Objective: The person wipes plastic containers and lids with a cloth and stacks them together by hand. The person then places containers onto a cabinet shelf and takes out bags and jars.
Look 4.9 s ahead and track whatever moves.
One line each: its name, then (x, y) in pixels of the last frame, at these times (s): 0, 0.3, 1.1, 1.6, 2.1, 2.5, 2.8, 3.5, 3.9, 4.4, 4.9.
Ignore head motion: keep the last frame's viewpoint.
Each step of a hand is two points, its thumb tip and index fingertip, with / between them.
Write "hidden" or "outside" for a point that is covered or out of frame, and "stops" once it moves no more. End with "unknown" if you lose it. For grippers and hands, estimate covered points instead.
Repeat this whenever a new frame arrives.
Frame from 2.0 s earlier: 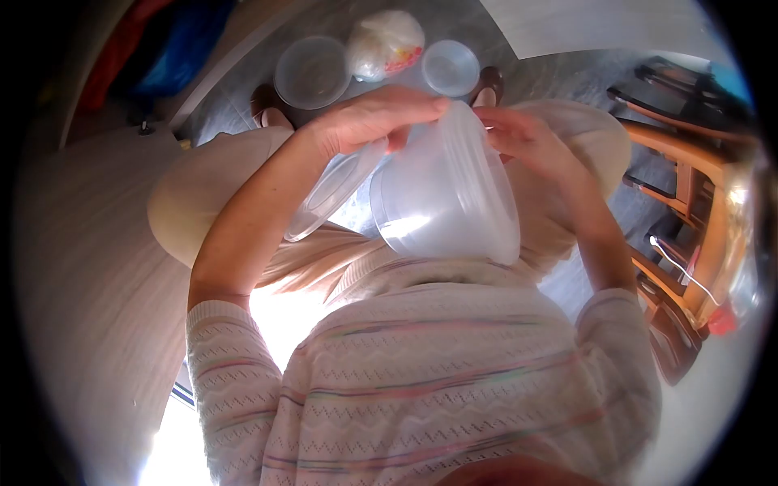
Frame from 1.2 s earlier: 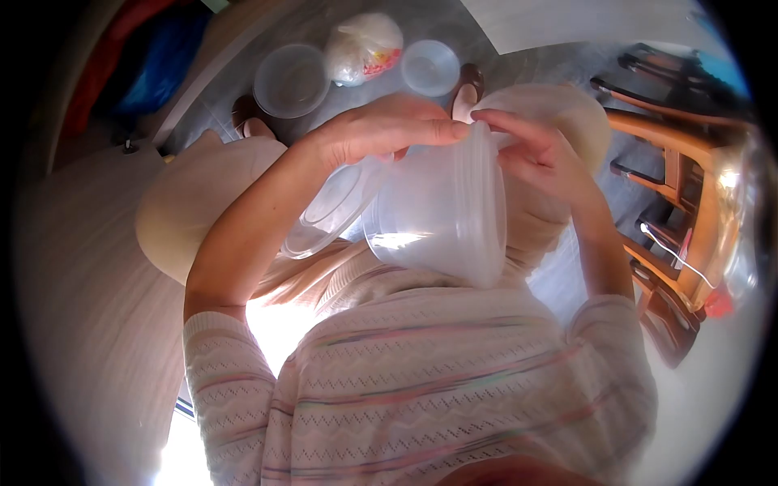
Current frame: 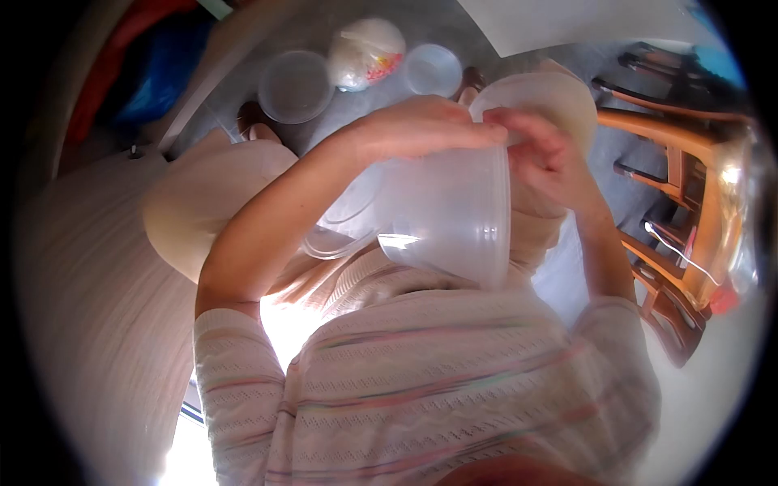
large translucent plastic tub: (440, 209) (442, 210) (429, 200) (422, 193) (387, 161) (382, 149) (358, 123) (359, 132) (364, 128) (369, 125) (366, 99)
small translucent plastic tub: hidden hidden (437, 201) (431, 194) (410, 156) (408, 153) (457, 84) (438, 77) stops
small clear round lid: (344, 216) (343, 217) (334, 200) (310, 206) (306, 177) (305, 164) (285, 152) (281, 151) (287, 146) (292, 141) (303, 125)
clear round plastic lid: (532, 119) (529, 118) (522, 173) (547, 166) (479, 174) (476, 158) (519, 129) (455, 118) (438, 82) (441, 77) (441, 75)
left hand: (498, 139)/(459, 153) (492, 140)/(450, 153) (433, 133)/(447, 135) (393, 131)/(414, 112) (369, 119)/(376, 103) (364, 107)/(369, 96) (329, 91)/(338, 77) (331, 105)/(341, 93) (336, 107)/(345, 92) (340, 106)/(351, 92) (328, 82)/(335, 65)
right hand: (517, 159)/(500, 125) (517, 158)/(503, 126) (554, 163)/(530, 144) (610, 100)/(578, 79) (429, 129)/(416, 116) (427, 126)/(420, 114) (495, 67)/(496, 69) (464, 66)/(477, 77) (463, 38)/(465, 59) (467, 37)/(475, 55) (454, 56)/(458, 62)

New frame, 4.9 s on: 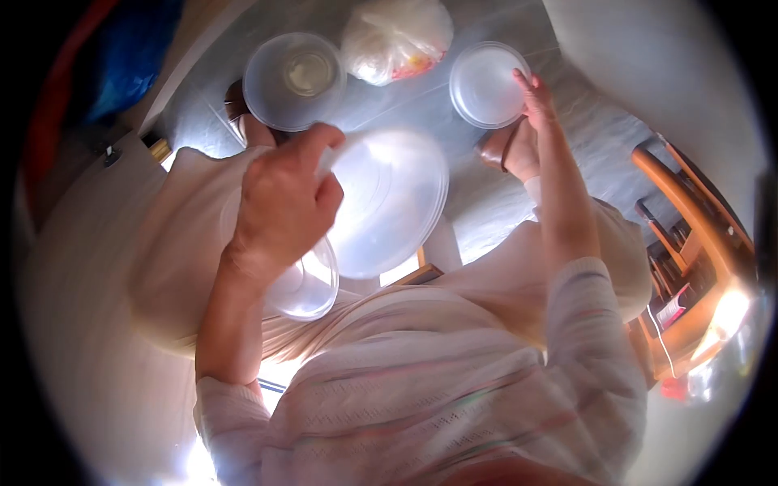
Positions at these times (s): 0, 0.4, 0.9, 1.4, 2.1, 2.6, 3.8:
large translucent plastic tub: (379, 203) (290, 98) (286, 87) stops
small translucent plastic tub: (490, 84) (487, 85) (494, 88) (491, 92) (412, 141) (426, 136) (426, 136)
small clear round container: (490, 85) (488, 87) (496, 92) (490, 99) (408, 144) (426, 138) (426, 138)
small clear round lid: (289, 267) (251, 224) (270, 161) (249, 125) (291, 113) (346, 74) (429, 135)
clear round plastic lid: (490, 85) (489, 87) (496, 90) (493, 96) (417, 143) (490, 151) (624, 179)
left hand: (324, 175)/(336, 144) (223, 105)/(216, 85) (247, 94)/(234, 87) (222, 93)/(229, 101) (254, 62)/(267, 100) (293, 62)/(307, 85) (413, 119)/(405, 91)
right hand: (514, 70)/(515, 73) (521, 79)/(527, 90) (537, 84)/(536, 90) (546, 84)/(543, 90) (439, 125)/(445, 119) (528, 133)/(525, 129) (703, 201)/(698, 191)

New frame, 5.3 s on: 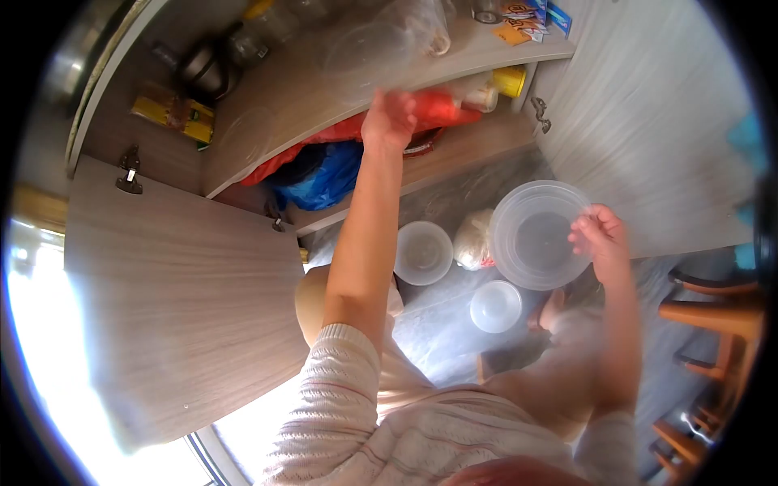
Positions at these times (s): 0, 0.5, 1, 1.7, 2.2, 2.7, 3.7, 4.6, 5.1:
clear round plastic lid: (542, 234) (517, 197) (492, 154) (265, 130) (300, 114) (289, 126) (245, 138) (304, 136) (372, 138)
clear round plastic lid: (368, 61) (481, 129) (365, 129) (250, 145) (268, 137) (286, 129) (245, 138) (304, 136) (372, 138)
clear round plastic lid: hidden hidden hidden hidden hidden (318, 66) (301, 91) (343, 124) (422, 156)
left hand: (377, 87)/(396, 91) (430, 166)/(437, 172) (434, 172)/(434, 163) (228, 187)/(236, 180) (238, 176)/(246, 176) (250, 165)/(259, 165) (239, 169)/(242, 158) (276, 161)/(284, 149) (341, 157)/(337, 148)
right hand: (583, 217)/(581, 215) (568, 184)/(561, 185) (552, 147)/(540, 142) (300, 99)/(299, 99) (329, 95)/(334, 92) (326, 104)/(340, 90) (330, 114)/(322, 97) (410, 86)/(401, 94) (462, 109)/(472, 124)

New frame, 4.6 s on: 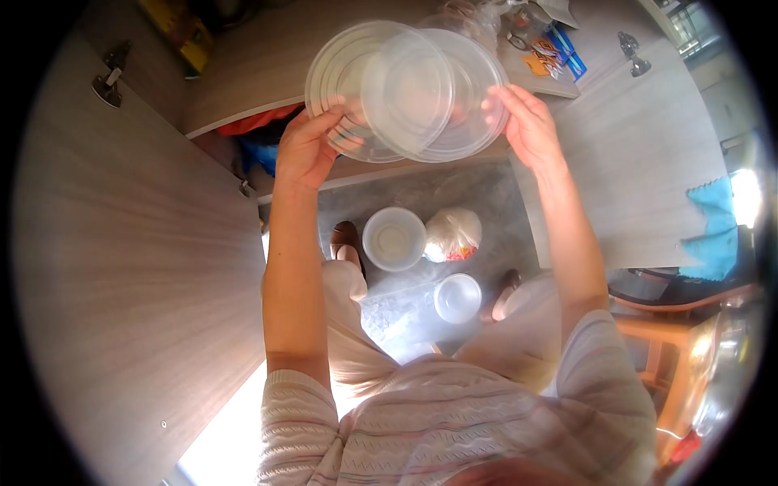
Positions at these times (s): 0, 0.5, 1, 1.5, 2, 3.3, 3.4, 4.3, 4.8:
clear round plastic lid: (379, 91) (440, 117) (442, 164) (462, 172) (461, 162) (465, 143) (457, 140) (291, 82) (280, 90)
clear round plastic lid: (379, 91) (440, 117) (442, 164) (462, 172) (461, 162) (465, 143) (457, 140) (291, 82) (280, 90)
clear round plastic lid: (435, 96) (487, 149) (532, 174) (532, 180) (504, 172) (468, 144) (460, 140) (289, 82) (278, 90)
clear round plastic lid: hidden hidden hidden hidden hidden (385, 43) (385, 43) (364, 66) (381, 45)
left hand: (336, 106)/(344, 97) (406, 125)/(396, 115) (417, 126)/(409, 125) (451, 145)/(430, 145) (435, 113)/(424, 138) (447, 129)/(440, 115) (439, 127)/(432, 115) (256, 110)/(256, 101) (256, 113)/(248, 105)
right hand: (506, 90)/(490, 91) (526, 122)/(526, 135) (577, 152)/(574, 159) (575, 169)/(565, 165) (547, 159)/(541, 161) (500, 148)/(491, 138) (496, 141)/(489, 132) (392, 87)/(395, 87) (424, 66)/(424, 62)

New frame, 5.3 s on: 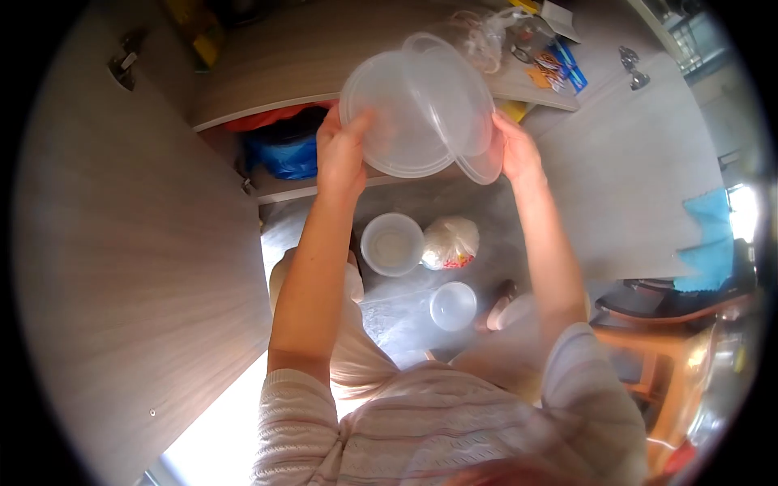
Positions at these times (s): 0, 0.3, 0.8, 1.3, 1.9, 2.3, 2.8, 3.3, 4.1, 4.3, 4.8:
small translucent plastic tub: (452, 306) (452, 306) (452, 306) (452, 306) (452, 306) (452, 306) (455, 310) (457, 314) (458, 294) (430, 262) (394, 245)
small clear round container: (452, 307) (452, 307) (452, 307) (452, 307) (452, 307) (452, 307) (454, 312) (455, 316) (456, 297) (428, 264) hidden
clear round plastic lid: (404, 114) (446, 132) (496, 164) (488, 173) (374, 86) (449, 192) (476, 286) (458, 310) (461, 285) (432, 256) (394, 240)
clear round plastic lid: (404, 114) (446, 132) (496, 164) (488, 173) (374, 86) (449, 192) (476, 286) (458, 310) (461, 285) (432, 256) (394, 240)
clear round plastic lid: (404, 114) (446, 132) hidden hidden hidden hidden hidden hidden hidden hidden hidden
clear round plastic lid: (452, 107) (483, 155) (512, 172) (502, 179) (382, 85) hidden hidden hidden hidden hidden hidden
left hand: (371, 114)/(371, 101) (412, 115)/(412, 111) (470, 136)/(474, 137) (476, 159)/(459, 132) (326, 99)/(322, 84) (429, 143)/(437, 122) (458, 280)/(456, 273) (442, 308)/(433, 289) (444, 278)/(439, 270) (409, 242)/(406, 234) (371, 237)/(368, 227)
right hand: (496, 115)/(485, 105) (524, 141)/(515, 129) (544, 153)/(538, 144) (526, 156)/(527, 153) (472, 74)/(469, 72) (512, 196)/(506, 194) (511, 291)/(498, 290) (473, 314)/(474, 318) (480, 290)/(475, 296) (454, 262)/(449, 267) (411, 242)/(416, 247)

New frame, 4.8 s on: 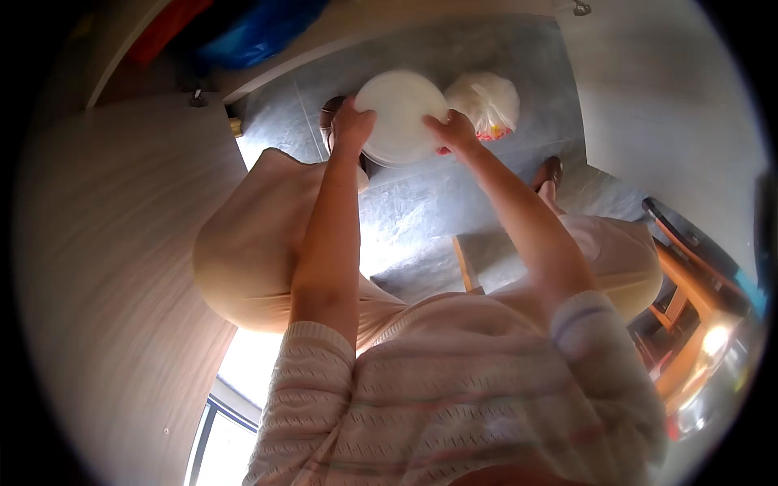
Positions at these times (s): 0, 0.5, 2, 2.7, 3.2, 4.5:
large translucent plastic tub: (397, 128) (393, 114) (520, 431) (475, 419) (475, 401) (479, 458)
small translucent plastic tub: (400, 123) (401, 116) (546, 395) (500, 386) (492, 390) hidden
large clear round container: (397, 130) (403, 124) (525, 340) (484, 335) (487, 333) (503, 395)
small clear round container: hidden hidden (540, 394) (496, 384) (489, 387) hidden
clear round plastic lid: (400, 115) (403, 109) (590, 339) (542, 351) (542, 335) (586, 335)
clear round plastic lid: (400, 115) (403, 109) (590, 339) (542, 351) (542, 335) (586, 335)
left hand: (367, 114)/(362, 100) (372, 108)/(357, 95) (512, 375)/(540, 343) (457, 369)/(478, 338) (462, 373)/(478, 335) (483, 385)/(498, 370)
right hand: (424, 118)/(433, 121) (424, 107)/(441, 105) (643, 303)/(624, 284) (599, 318)/(590, 291) (583, 335)/(583, 304) (623, 339)/(625, 308)

